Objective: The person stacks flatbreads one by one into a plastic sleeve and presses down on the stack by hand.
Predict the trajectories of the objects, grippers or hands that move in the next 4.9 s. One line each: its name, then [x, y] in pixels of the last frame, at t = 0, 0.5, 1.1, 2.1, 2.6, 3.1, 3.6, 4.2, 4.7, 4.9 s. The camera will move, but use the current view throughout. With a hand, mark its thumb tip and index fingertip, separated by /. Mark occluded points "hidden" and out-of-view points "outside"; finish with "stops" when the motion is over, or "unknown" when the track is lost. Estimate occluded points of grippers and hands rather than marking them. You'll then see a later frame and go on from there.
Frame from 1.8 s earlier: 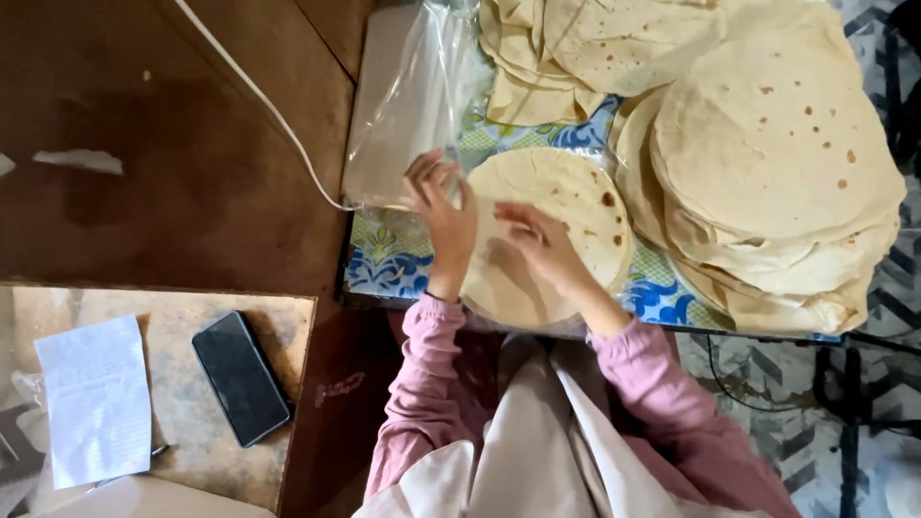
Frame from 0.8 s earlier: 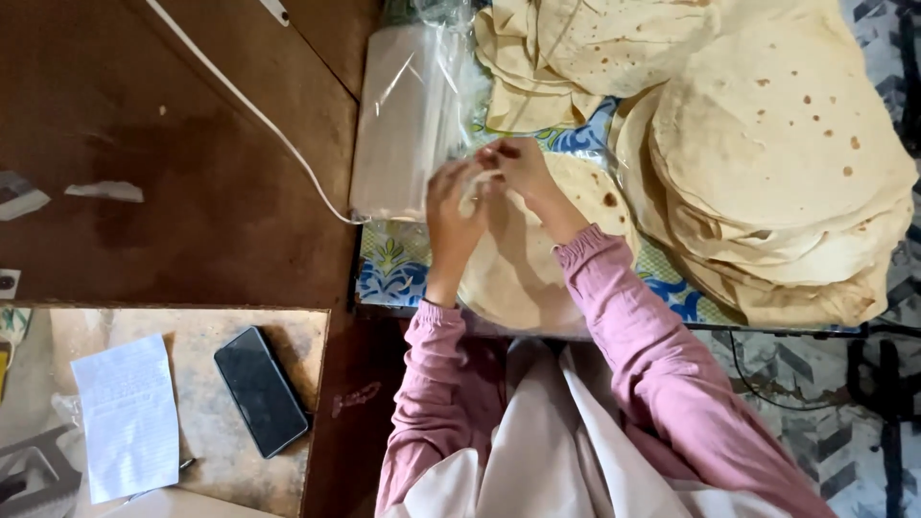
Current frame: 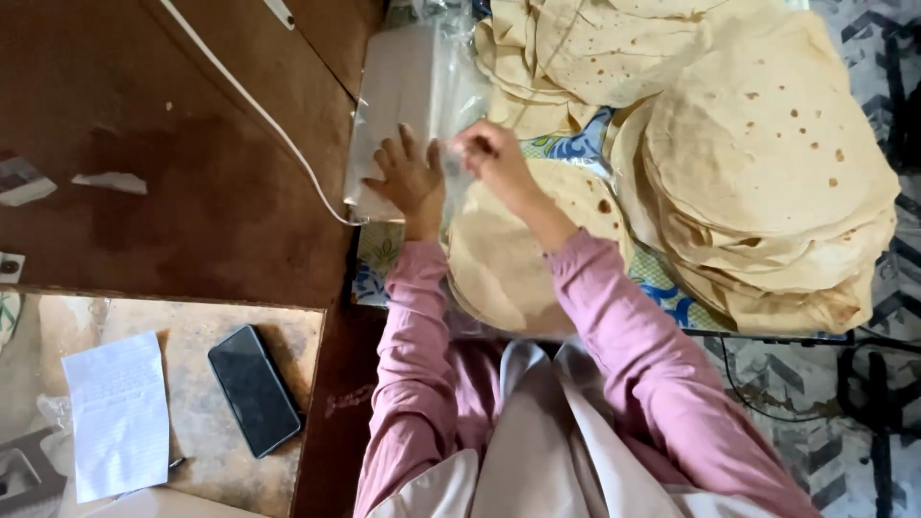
clear plastic sheet: [432, 137] [383, 248] [538, 276] [528, 240] [532, 238] [531, 237] [527, 233] [528, 224] stops
left hand: [438, 145]/[399, 127] [425, 168]/[410, 145] [481, 254]/[495, 212] [441, 238]/[431, 225] [442, 158]/[444, 133] [374, 146]/[365, 114] [449, 227]/[439, 227] [470, 215]/[474, 203] [493, 212]/[466, 175] [471, 243]/[450, 210]
right hand: [457, 154]/[453, 153] [491, 282]/[469, 297] [612, 280]/[568, 295] [614, 246]/[620, 234] [618, 250]/[614, 242] [619, 251]/[614, 242] [610, 262]/[604, 239] [584, 215]/[578, 194] [556, 207]/[564, 164] [552, 214]/[562, 164]

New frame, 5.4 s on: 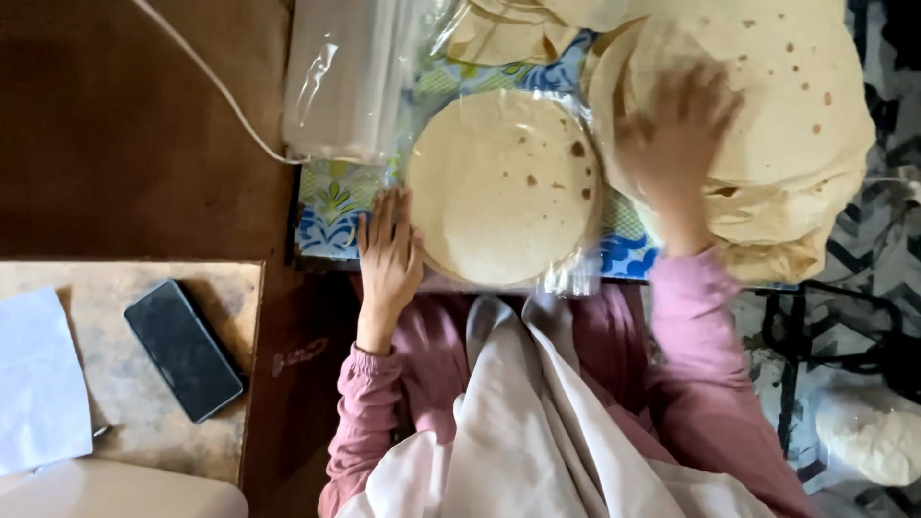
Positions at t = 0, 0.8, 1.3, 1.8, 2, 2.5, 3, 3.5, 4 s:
brown-spotted flatbread: [748, 79] [715, 86] [713, 77] [709, 77] [712, 85] [714, 92] [729, 137] [722, 232] [691, 369]
pale creased flatbread: hidden hidden hidden hidden hidden hidden hidden [717, 240] [687, 368]
left hand: [415, 234]/[402, 192] [419, 235]/[397, 193] [421, 236]/[398, 193] [425, 240]/[398, 196] [425, 241]/[399, 197] [425, 246]/[399, 201] [425, 247]/[399, 202] [616, 267]/[619, 246] [675, 337]/[675, 304]
right hand: [620, 121]/[651, 72] [795, 0]/outside outside outside outside [783, 26]/[774, 7] [798, 181]/[773, 166] [750, 315]/[731, 311] [734, 330]/[727, 322]

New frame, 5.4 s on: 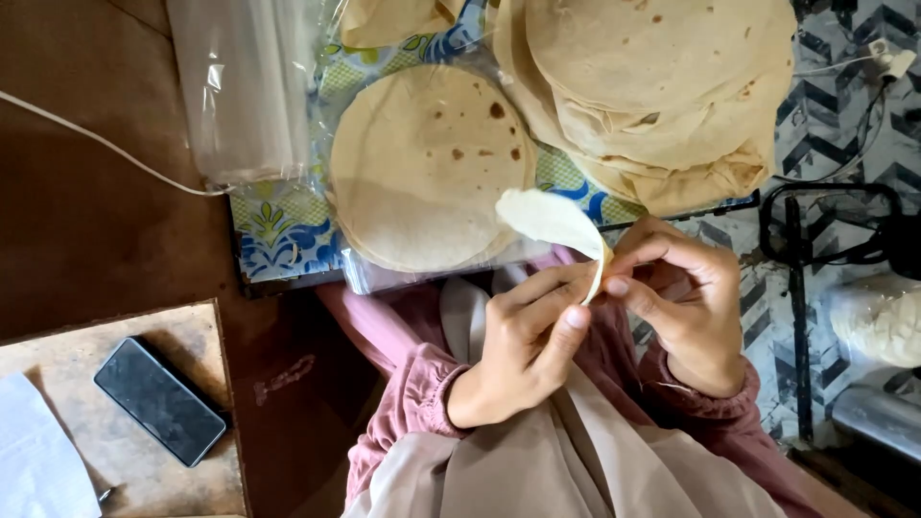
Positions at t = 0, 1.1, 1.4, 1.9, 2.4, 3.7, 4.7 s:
brown-spotted flatbread: [568, 237] [571, 277] [571, 276] [564, 263] [558, 259] [567, 272] [653, 210]
pale creased flatbread: [564, 233] [571, 275] [571, 275] [565, 263] [559, 260] [567, 275] [640, 205]
left hand: [586, 306]/[600, 275] [588, 320]/[606, 299] [599, 318]/[611, 298] [607, 309]/[608, 300] [596, 310]/[603, 297] [605, 314]/[598, 283] [580, 214]/[583, 205]
right hand: [607, 283]/[610, 277] [611, 318]/[641, 302] [616, 312]/[643, 297] [623, 296]/[649, 288] [619, 308]/[643, 296] [629, 288]/[632, 285] [651, 216]/[671, 152]

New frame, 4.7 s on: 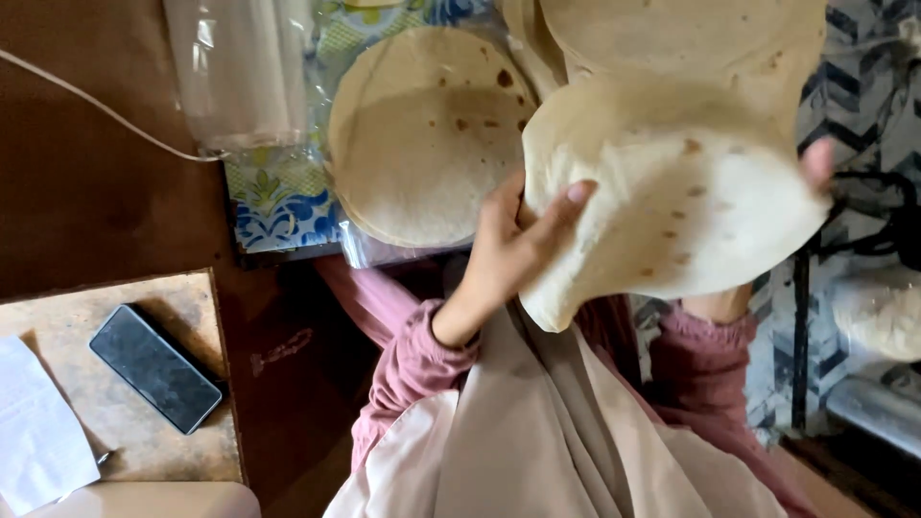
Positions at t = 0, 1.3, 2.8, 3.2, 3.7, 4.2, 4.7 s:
brown-spotted flatbread: [669, 201] [701, 212] [712, 10] stops
pale creased flatbread: [655, 194] [628, 231] [426, 333] [404, 348] [436, 197] [433, 139] [430, 143]
left hand: [591, 202]/[594, 192] [584, 230]/[594, 240] [311, 367]/[363, 310] [274, 388]/[300, 365] [291, 165]/[317, 139] [365, 178]/[344, 156] [379, 208]/[333, 177]
right hand: [666, 207]/[691, 138] [745, 240]/[726, 222] [568, 198]/[537, 149] [526, 327]/[501, 319] [547, 84]/[522, 76] [534, 109]/[523, 90] [528, 153]/[527, 74]

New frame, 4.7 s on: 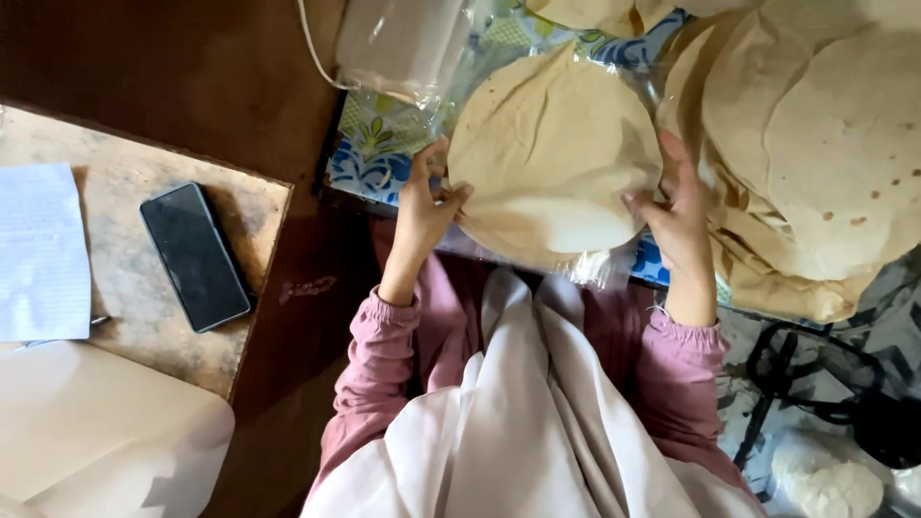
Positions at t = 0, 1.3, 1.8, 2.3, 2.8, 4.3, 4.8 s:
clear plastic sheet: hidden hidden hidden outside [633, 240] [536, 205] [536, 210]
pale creased flatbread: [554, 151] [552, 174] [551, 185] [546, 176] stops
left hand: [471, 188]/[442, 141] [562, 130]/[552, 77] [565, 143]/[556, 82] [478, 53]/outside [586, 271]/[593, 265] [436, 146]/[439, 155] [443, 160]/[443, 166]
right hand: [625, 199]/[657, 133] [574, 157]/[585, 110] [575, 134]/[592, 89] [592, 124]/[611, 85] [581, 178]/[602, 104] [634, 202]/[651, 163] [636, 193]/[663, 148]

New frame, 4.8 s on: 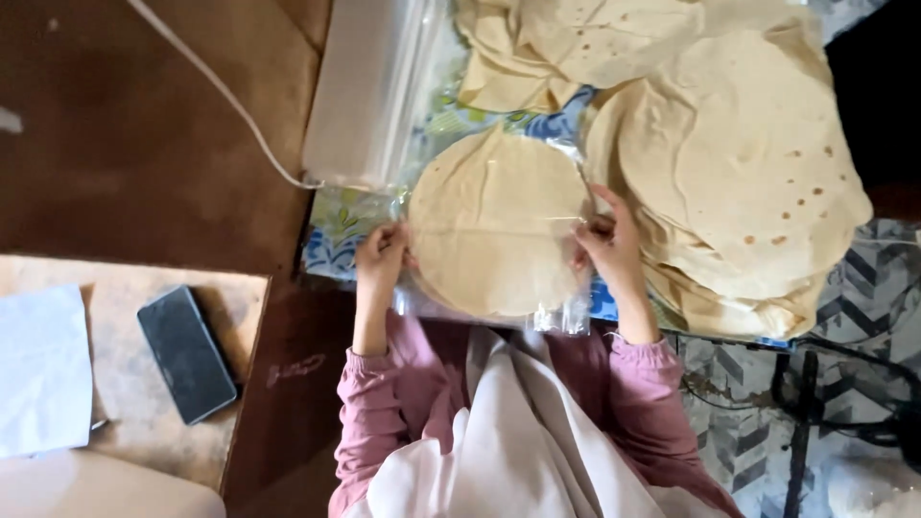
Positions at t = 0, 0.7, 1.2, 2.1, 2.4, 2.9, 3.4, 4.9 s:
clear plastic sheet: [492, 259] [500, 260] [502, 233] [506, 233] [506, 227] [514, 238] [506, 236] [506, 236]
brown-spotted flatbread: [770, 158] [770, 158] [770, 158] [770, 158] [770, 158] [770, 158] [770, 158] [493, 348]
left hand: [403, 228]/[406, 232] [409, 221]/[402, 216] [408, 272]/[388, 249] [417, 234]/[412, 223] [517, 229]/[497, 160] [503, 228]/[476, 174] [499, 229]/[477, 188] [450, 365]/[447, 307]
right hand: [576, 231]/[592, 189] [591, 245]/[616, 205] [580, 294]/[605, 235] [605, 286]/[644, 238] [538, 211]/[574, 164] [560, 230]/[594, 171] [695, 179]/[760, 139] [561, 333]/[525, 312]

